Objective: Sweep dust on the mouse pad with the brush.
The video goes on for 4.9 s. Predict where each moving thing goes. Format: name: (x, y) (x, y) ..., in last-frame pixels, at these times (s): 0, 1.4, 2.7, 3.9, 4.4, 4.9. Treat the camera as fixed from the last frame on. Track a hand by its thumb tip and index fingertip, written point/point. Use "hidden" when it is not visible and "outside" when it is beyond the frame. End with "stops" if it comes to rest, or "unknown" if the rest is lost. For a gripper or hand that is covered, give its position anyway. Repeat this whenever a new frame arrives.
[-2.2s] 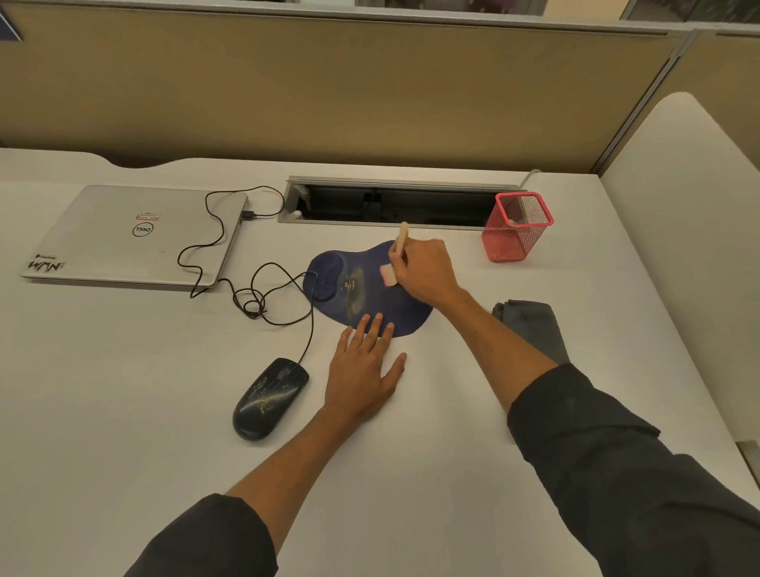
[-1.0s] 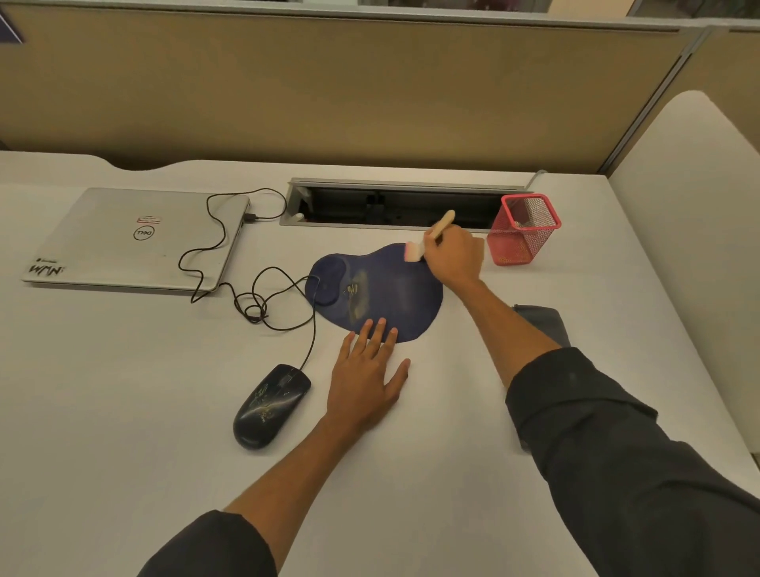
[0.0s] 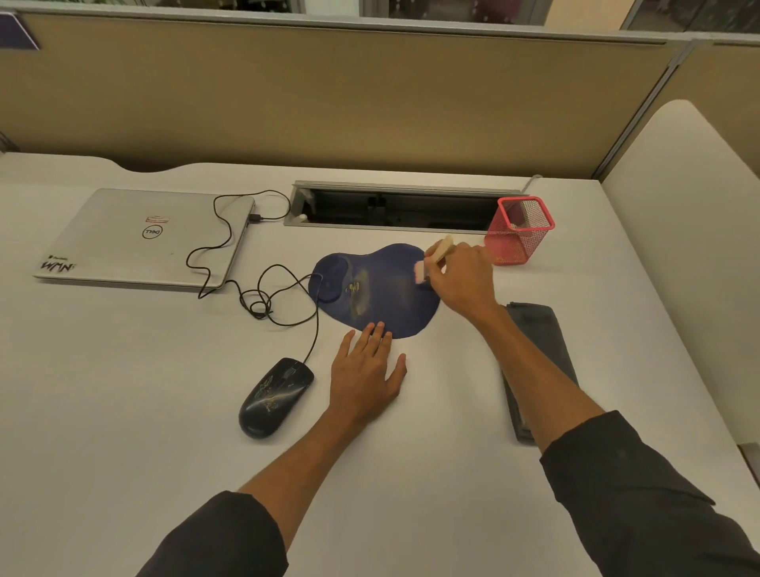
small paintbrush with wooden handle: (433, 259) (436, 257) (423, 250) (422, 233) (411, 235) (417, 262)
right hand: (431, 256)/(434, 257) (425, 250)/(432, 257) (416, 252)/(425, 258) (415, 236)/(424, 246) (406, 232)/(412, 238) (414, 250)/(422, 257)

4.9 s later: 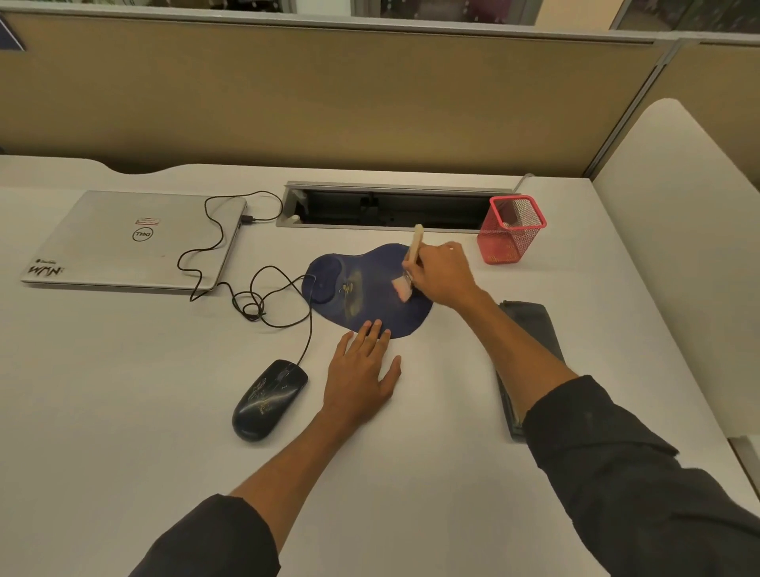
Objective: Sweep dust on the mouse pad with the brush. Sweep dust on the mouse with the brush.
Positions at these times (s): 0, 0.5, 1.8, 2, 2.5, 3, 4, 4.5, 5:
small paintbrush with wooden handle: (410, 262) (405, 273) (423, 260) (411, 225) (451, 251) (450, 276) (477, 328) (374, 382) (281, 422)
left hand: (397, 355)/(385, 324) (396, 356)/(385, 324) (398, 355)/(386, 325) (397, 355)/(385, 324) (397, 356)/(385, 325) (397, 359)/(384, 327) (395, 410)/(384, 366) (302, 459)/(293, 419) (265, 445)/(234, 406)
right hand: (406, 250)/(415, 257) (401, 262)/(408, 273) (420, 251)/(429, 250) (401, 225)/(405, 228) (445, 248)/(452, 255) (442, 276)/(450, 278) (474, 316)/(471, 334) (377, 371)/(371, 375) (281, 410)/(280, 424)

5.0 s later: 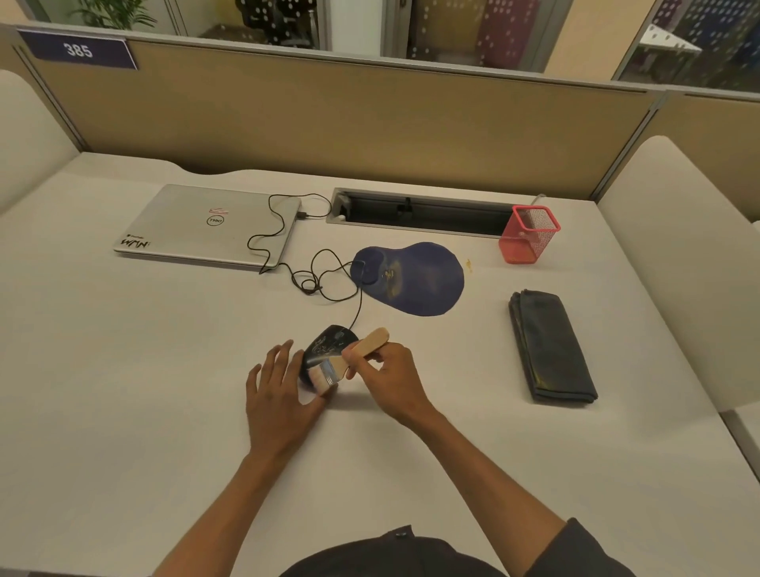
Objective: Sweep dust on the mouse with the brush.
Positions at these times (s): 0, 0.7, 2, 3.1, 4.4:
small paintbrush with wooden handle: (348, 359) (389, 316) (357, 308) (370, 313) (357, 313)
right hand: (349, 349)/(346, 362) (393, 305)/(390, 322) (355, 300)/(361, 312) (371, 304)/(371, 321) (353, 303)/(362, 320)

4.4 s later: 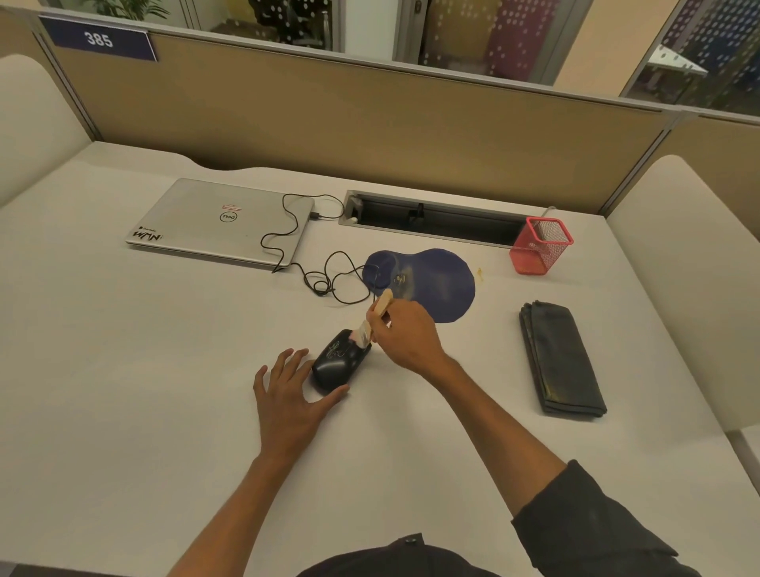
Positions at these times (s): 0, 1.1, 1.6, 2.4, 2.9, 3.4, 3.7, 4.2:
small paintbrush with wooden handle: (373, 318) (364, 323) (377, 312) (374, 314) (393, 318) (374, 309) (379, 312) (386, 305)
right hand: (369, 307)/(376, 325) (362, 316)/(363, 323) (375, 306)/(378, 315) (370, 307)/(377, 319) (389, 307)/(395, 320) (374, 299)/(379, 312) (377, 303)/(382, 315) (381, 295)/(387, 311)

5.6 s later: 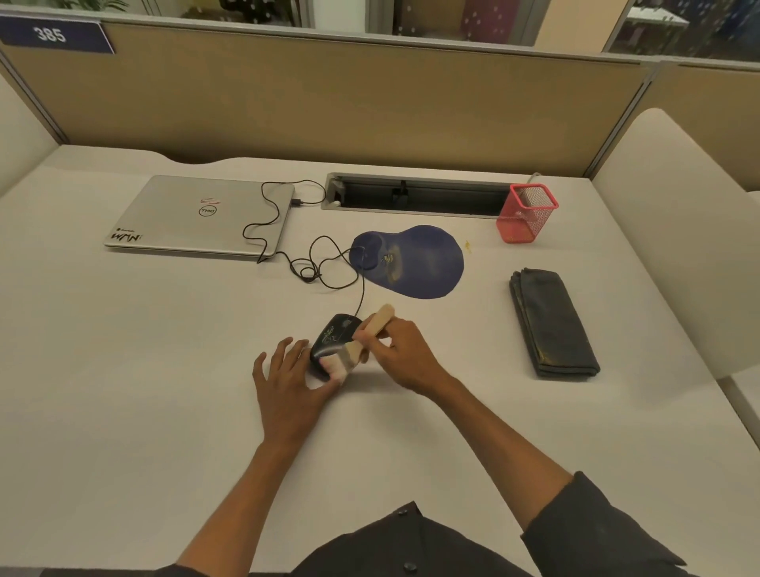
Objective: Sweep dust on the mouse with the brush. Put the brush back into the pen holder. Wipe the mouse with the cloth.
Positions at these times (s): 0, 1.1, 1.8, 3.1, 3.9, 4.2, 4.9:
small paintbrush with wooden handle: (357, 341) (497, 248) (568, 181) (542, 200) stops
folded dark grey cloth: (553, 324) (553, 324) (553, 324) (549, 339) (404, 366) (371, 357) (384, 315)
left hand: (339, 372)/(310, 355) (435, 383)/(419, 344) (472, 348)/(459, 309) (424, 392)/(412, 360) (348, 372)/(313, 345) (330, 370)/(310, 339) (344, 369)/(312, 340)
right hand: (362, 328)/(359, 335) (489, 244)/(491, 247) (574, 169)/(573, 187) (508, 318)/(532, 293) (386, 336)/(373, 307) (338, 366)/(309, 349) (353, 326)/(333, 309)

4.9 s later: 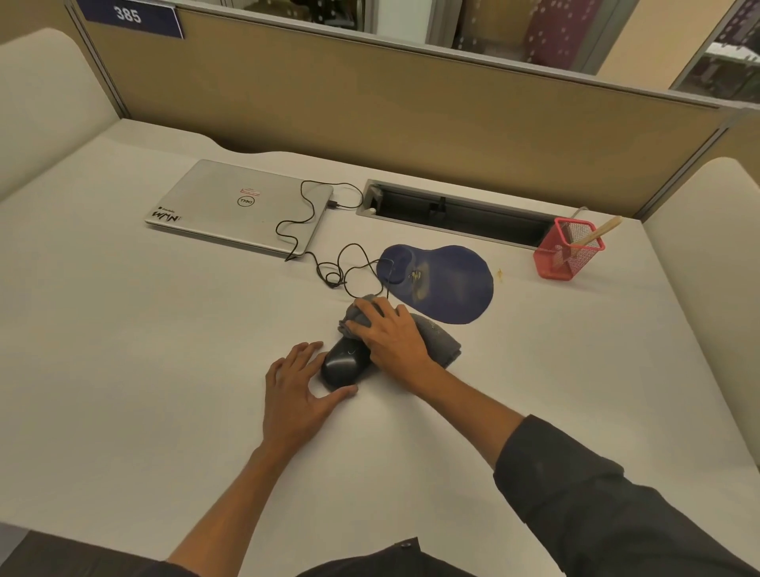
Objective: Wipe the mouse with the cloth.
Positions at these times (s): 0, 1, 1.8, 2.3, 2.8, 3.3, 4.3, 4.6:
folded dark grey cloth: (404, 335) (419, 350) (421, 366) (420, 370) (412, 384) (409, 382) (400, 381) (404, 355)
right hand: (370, 341)/(353, 320) (380, 336)/(366, 303) (383, 348)/(370, 323) (382, 357)/(366, 328) (370, 376)/(358, 343) (364, 378)/(351, 349) (357, 375)/(340, 347) (367, 333)/(358, 311)

